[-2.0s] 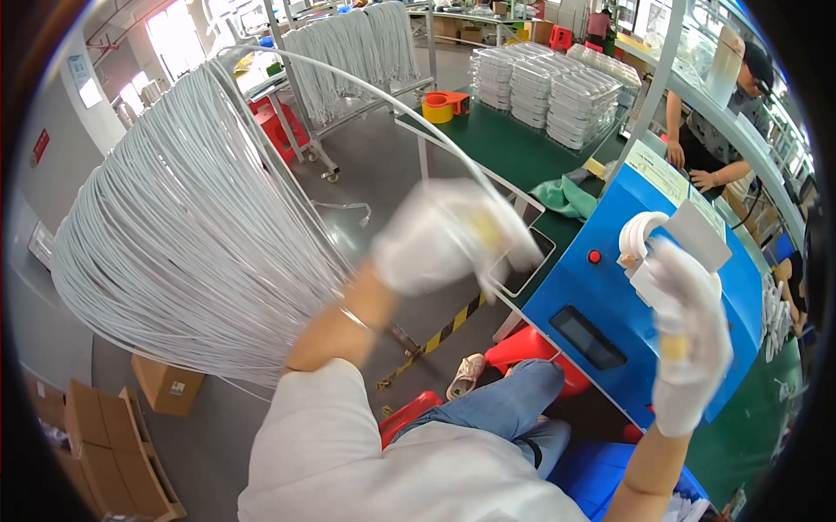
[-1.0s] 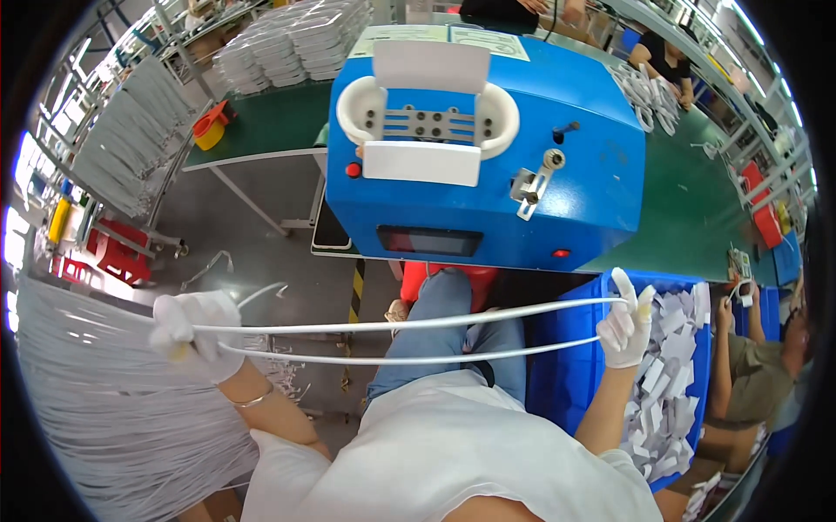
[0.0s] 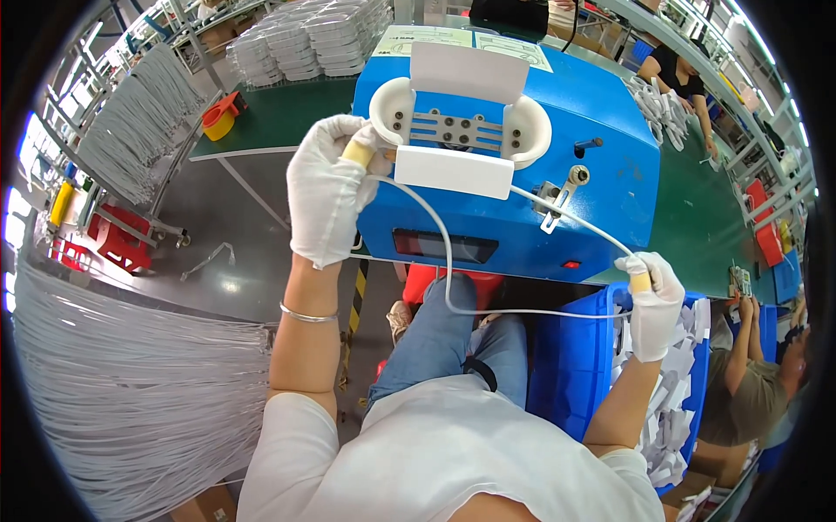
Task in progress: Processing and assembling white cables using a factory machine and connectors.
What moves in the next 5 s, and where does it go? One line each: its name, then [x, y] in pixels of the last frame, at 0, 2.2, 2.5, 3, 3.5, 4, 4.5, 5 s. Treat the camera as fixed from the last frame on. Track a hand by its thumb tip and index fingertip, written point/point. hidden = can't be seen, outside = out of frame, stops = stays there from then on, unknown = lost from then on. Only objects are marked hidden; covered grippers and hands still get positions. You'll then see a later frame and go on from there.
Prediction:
white cable: [588, 227] [602, 182] [569, 166] [533, 159] [545, 134] [452, 82] stops
left hand: [369, 124]/[371, 130] [467, 357]/[476, 343] [503, 343]/[518, 327] [405, 119]/[443, 101] [403, 59]/[421, 51] [430, 86]/[438, 73] [429, 84]/[439, 51] [435, 84]/[438, 63]
right hand: [633, 259]/[625, 264] [655, 209]/[648, 223] [636, 203]/[631, 215] [628, 116]/[628, 117] [536, 40]/[510, 11] [505, 100]/[493, 85] [484, 79]/[472, 72] [494, 83]/[479, 70]

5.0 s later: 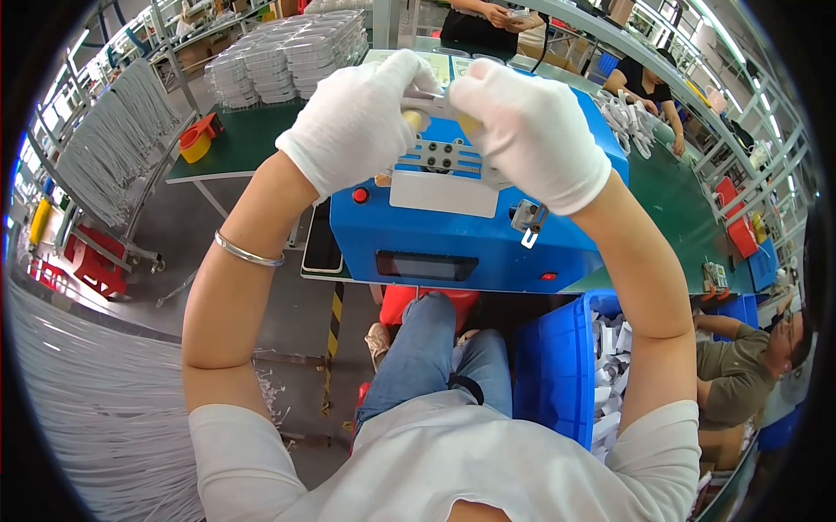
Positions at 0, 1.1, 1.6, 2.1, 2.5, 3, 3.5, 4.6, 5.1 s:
white cable: [438, 107] [406, 107] [414, 119] [658, 200] [660, 233] [660, 233] [660, 233] hidden hidden
white cardboard cable sleeve: [441, 157] [433, 162] [416, 194] [659, 173] [653, 221] [653, 221] [653, 221] hidden hidden
white cardboard cable sleeve: hidden hidden hidden hidden hidden [629, 292] [513, 181] [437, 151] [448, 146]
left hand: [418, 111]/[421, 90] [387, 198]/[408, 194] [438, 227]/[405, 174] [417, 306]/[393, 212] [431, 309]/[406, 255] [567, 350]/[573, 308] [425, 164]/[434, 135] [421, 198]/[433, 201] [68, 302]/[54, 321]
right hand: [475, 110]/[461, 97] [463, 139]/[452, 119] [484, 156]/[479, 145] [663, 147]/[653, 153] [593, 331]/[596, 330] [628, 318]/[626, 318] [530, 261]/[519, 265] [484, 110]/[483, 101] [584, 233]/[576, 178]

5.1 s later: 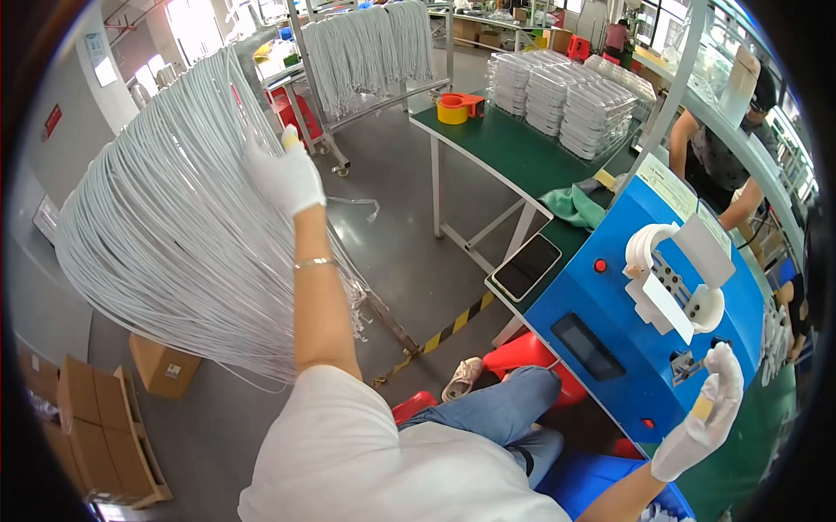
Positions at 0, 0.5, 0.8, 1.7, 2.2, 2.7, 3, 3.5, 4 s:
white cable: hidden [416, 183] [460, 256] [641, 462] [675, 391] [699, 387] [734, 362] stops
left hand: [285, 130]/[255, 129] [509, 331]/[519, 335] [559, 475]/[551, 471] [639, 392]/[618, 414] [618, 250]/[614, 259] [628, 241]/[618, 240] [620, 248]/[610, 241] [619, 247]/[610, 240] [579, 308]/[586, 289]
right hand: [705, 396]/[725, 354] [618, 350]/[621, 307] [563, 366]/[541, 352] [689, 481]/[708, 454] [675, 432]/[673, 435] [699, 433]/[698, 425] [747, 397]/[742, 398] [741, 399]/[736, 396] [747, 407]/[744, 403]

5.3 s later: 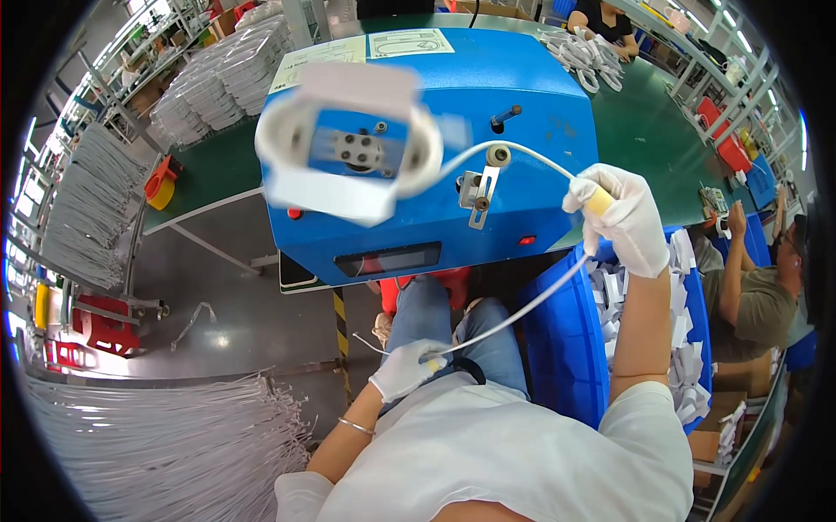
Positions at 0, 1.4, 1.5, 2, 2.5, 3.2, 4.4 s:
white cable: [503, 144] [431, 122] [440, 126] [351, 97] [360, 96] [348, 96] [321, 103]
white cardboard cable sleeve: [346, 141] [346, 141] [346, 141] [353, 150] [362, 147] [374, 142] [371, 144]
left hand: [445, 362]/[448, 348] [332, 62]/[357, 57] [280, 87]/[303, 76] [300, 119]/[305, 100] [304, 102]/[301, 78] [321, 121]/[314, 93] [310, 202]/[350, 190]
right hand: [572, 184]/[571, 201] outside [371, 8]/outside [409, 117]/[396, 92] [360, 74]/[351, 80] [366, 95]/[358, 95] [372, 114]/[357, 106]

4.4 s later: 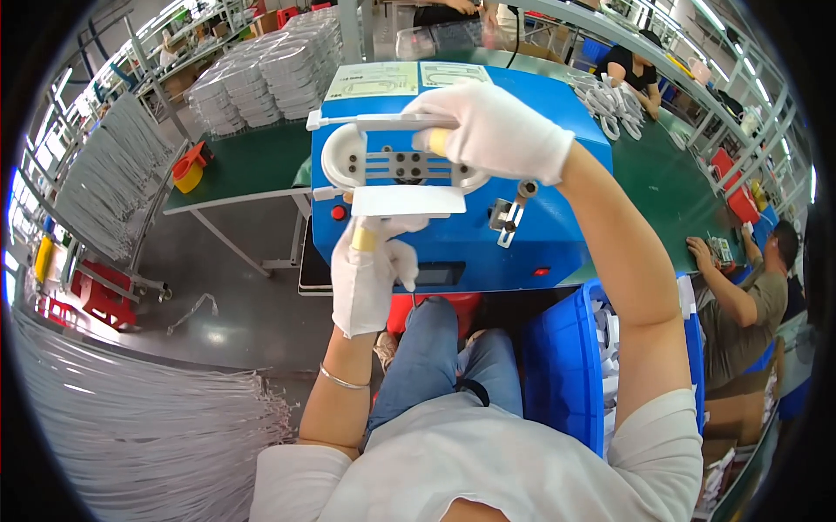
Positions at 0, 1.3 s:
white cable: [372, 121] [640, 222]
white cardboard cable sleeve: [408, 167] [640, 211]
left hand: [360, 208]/[392, 205] [421, 325]/[397, 272]
right hand: [426, 140]/[413, 130] [626, 302]/[628, 301]

